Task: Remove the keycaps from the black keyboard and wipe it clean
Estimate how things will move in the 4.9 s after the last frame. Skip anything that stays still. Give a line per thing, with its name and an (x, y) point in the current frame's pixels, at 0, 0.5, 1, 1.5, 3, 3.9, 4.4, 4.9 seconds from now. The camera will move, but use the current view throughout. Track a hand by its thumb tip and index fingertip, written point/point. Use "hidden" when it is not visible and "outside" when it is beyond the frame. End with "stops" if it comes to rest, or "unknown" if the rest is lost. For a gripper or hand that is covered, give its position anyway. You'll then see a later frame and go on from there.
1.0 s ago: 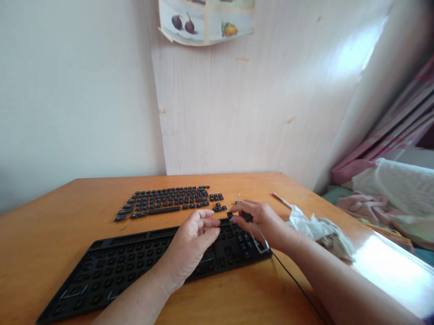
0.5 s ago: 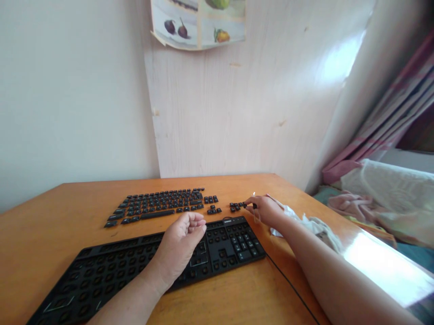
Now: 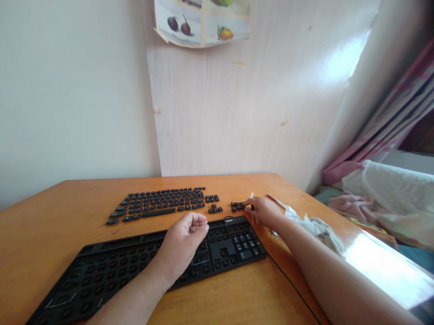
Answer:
wire keycap puller with black handle: (254, 208) (261, 199) (262, 207) (255, 212) (260, 218) (262, 221) (271, 214) (255, 221)
long black keycap: (250, 230) (250, 230) (250, 230) (250, 230) (250, 230) (252, 235) (254, 224) (224, 225)
left hand: (209, 225)/(208, 223) (209, 225)/(209, 225) (210, 226)/(210, 227) (211, 227)/(211, 228) (214, 241)/(216, 239) (214, 243)/(216, 241) (215, 246)/(216, 244) (216, 232)/(219, 226)
right hand: (248, 209)/(245, 206) (250, 197)/(245, 197) (250, 213)/(252, 217) (249, 220)/(254, 224) (251, 223)/(255, 229) (252, 224)/(257, 231) (259, 212)/(263, 220) (243, 221)/(247, 229)

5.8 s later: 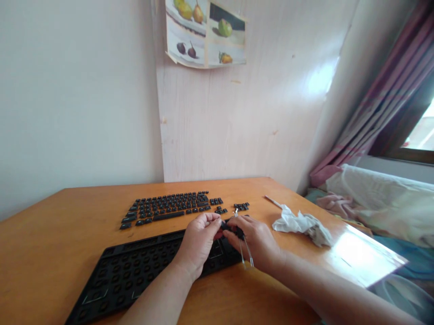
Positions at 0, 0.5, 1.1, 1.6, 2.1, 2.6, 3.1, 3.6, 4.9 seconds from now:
wire keycap puller with black handle: (239, 232) (259, 199) (265, 208) (262, 211) (262, 210) (267, 205) (260, 217) (253, 221) (253, 221)
long black keycap: (224, 225) (246, 194) (255, 206) stops
left hand: (225, 218)/(223, 219) (221, 215)/(218, 216) (221, 220)/(219, 220) (223, 223)/(222, 225) (221, 224)/(220, 226) (219, 233)/(218, 228) (219, 235)/(218, 229) stops
right hand: (229, 233)/(228, 230) (250, 201)/(251, 203) (257, 209)/(260, 211) (254, 211)/(259, 214) (255, 210)/(258, 212) (255, 202)/(258, 209) (247, 214)/(253, 222) (242, 225)/(249, 231) (243, 225)/(251, 229)

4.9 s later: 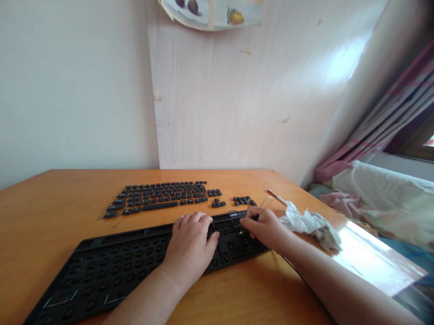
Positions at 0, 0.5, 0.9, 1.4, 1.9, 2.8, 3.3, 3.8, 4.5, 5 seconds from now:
black keyboard: (165, 251) (165, 251) (170, 264) stops
wire keycap puller with black handle: (254, 218) (267, 205) (267, 204) (250, 220) (249, 224) (256, 208) (252, 208) (250, 209) stops
small black keycap: (243, 235) (246, 217) (247, 217) (229, 227) (227, 228) (240, 204) (241, 207) (239, 209) stops
left hand: (216, 233)/(215, 226) (216, 233)/(214, 227) (222, 241)/(218, 234) (229, 233)/(233, 227) (227, 231)/(227, 227) (226, 224)/(221, 214) (226, 225)/(222, 215) (227, 226)/(223, 216) stops
right hand: (242, 222)/(251, 227) (254, 205)/(262, 214) (251, 202)/(259, 213) (235, 221)/(239, 225) (234, 227)/(229, 229) (245, 210)/(242, 206) (245, 209)/(241, 207) (245, 210)/(240, 208) (244, 210)/(239, 210) (243, 212)/(238, 211)

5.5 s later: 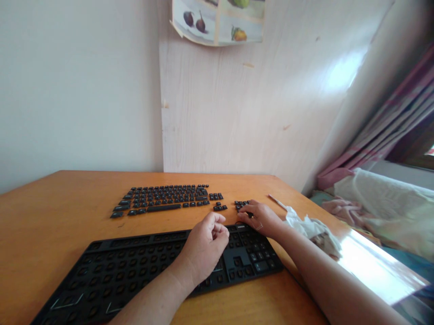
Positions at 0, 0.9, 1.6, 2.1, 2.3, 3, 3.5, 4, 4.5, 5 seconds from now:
wire keycap puller with black handle: (250, 215) (267, 212) (260, 229) (262, 228) (270, 232) (273, 223) (253, 225) (252, 227) (247, 233) (247, 232)
small black keycap: hidden hidden hidden (256, 250) (258, 248) (252, 230) (229, 227) (228, 229) (226, 227) (232, 227)
left hand: (228, 231)/(227, 223) (228, 233)/(228, 224) (250, 269)/(241, 237) (251, 275)/(241, 240) (251, 276)/(241, 242) (239, 252)/(239, 232) (238, 233)/(237, 229) (237, 234)/(234, 229) (234, 233)/(233, 228) (232, 230)/(232, 223)
right hand: (241, 216)/(240, 216) (253, 215)/(257, 220) (251, 237)/(258, 241) (252, 234)/(258, 239) (257, 233)/(263, 241) (258, 218)/(261, 229) (237, 225)/(238, 235) (236, 227)/(233, 234) (235, 231)/(228, 225) (236, 231)/(233, 224)

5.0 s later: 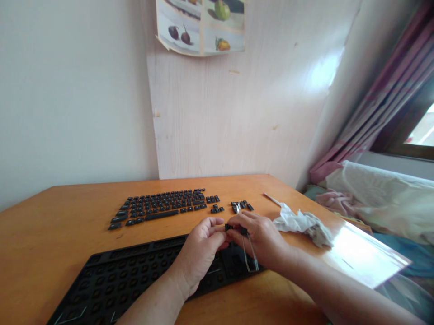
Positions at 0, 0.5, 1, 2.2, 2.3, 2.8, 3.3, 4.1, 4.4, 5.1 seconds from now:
wire keycap puller with black handle: (243, 231) (256, 204) (247, 208) (268, 226) (267, 226) (270, 230) (280, 223) (244, 236) (239, 232) (240, 227)
small black keycap: (228, 227) (247, 206) (242, 210) stops
small black keycap: hidden hidden hidden (259, 243) (259, 243) (259, 244) (264, 237) (219, 224) (220, 224) (223, 230)
left hand: (228, 231)/(228, 224) (217, 220)/(215, 217) (218, 222)/(217, 221) (227, 232)/(227, 233) (227, 233)/(228, 234) (228, 241)/(230, 239) (228, 245)/(230, 241) (222, 223)/(223, 224) (223, 224)/(224, 226) (220, 224)/(218, 220)
right hand: (233, 231)/(229, 225) (250, 208)/(248, 206) (245, 212)/(242, 210) (257, 231)/(263, 236) (256, 232)/(261, 237) (258, 232)/(262, 239) (265, 221)/(273, 231) (230, 236)/(227, 237) (229, 232)/(220, 224) (231, 225)/(226, 226)

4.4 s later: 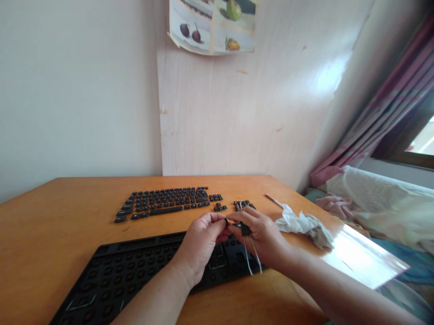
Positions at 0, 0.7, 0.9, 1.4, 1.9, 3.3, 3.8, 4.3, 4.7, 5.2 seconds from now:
wire keycap puller with black handle: (245, 229) (244, 225) (246, 220) (256, 215) (257, 225) (250, 232) (248, 233) (254, 222) (262, 203) (258, 209)
small black keycap: (227, 221) (228, 227) (230, 227) (234, 227) (239, 228) (231, 226) (231, 225) (239, 217) (252, 205) (250, 209)
left hand: (229, 221)/(230, 223) (225, 221)/(223, 217) (228, 230)/(230, 227) (249, 277)/(253, 269) (237, 230)/(238, 231) (231, 225)/(231, 223) (232, 224)/(230, 228) (235, 224)/(231, 224) (229, 219)/(225, 219) (229, 223)/(227, 225)
right hand: (235, 229)/(226, 221) (236, 223)/(231, 223) (235, 217)/(230, 216) (244, 210)/(240, 209) (244, 221)/(239, 217) (238, 231)/(234, 227) (237, 231)/(233, 225) (245, 221)/(242, 216) (256, 206)/(253, 203) (254, 211)/(249, 209)

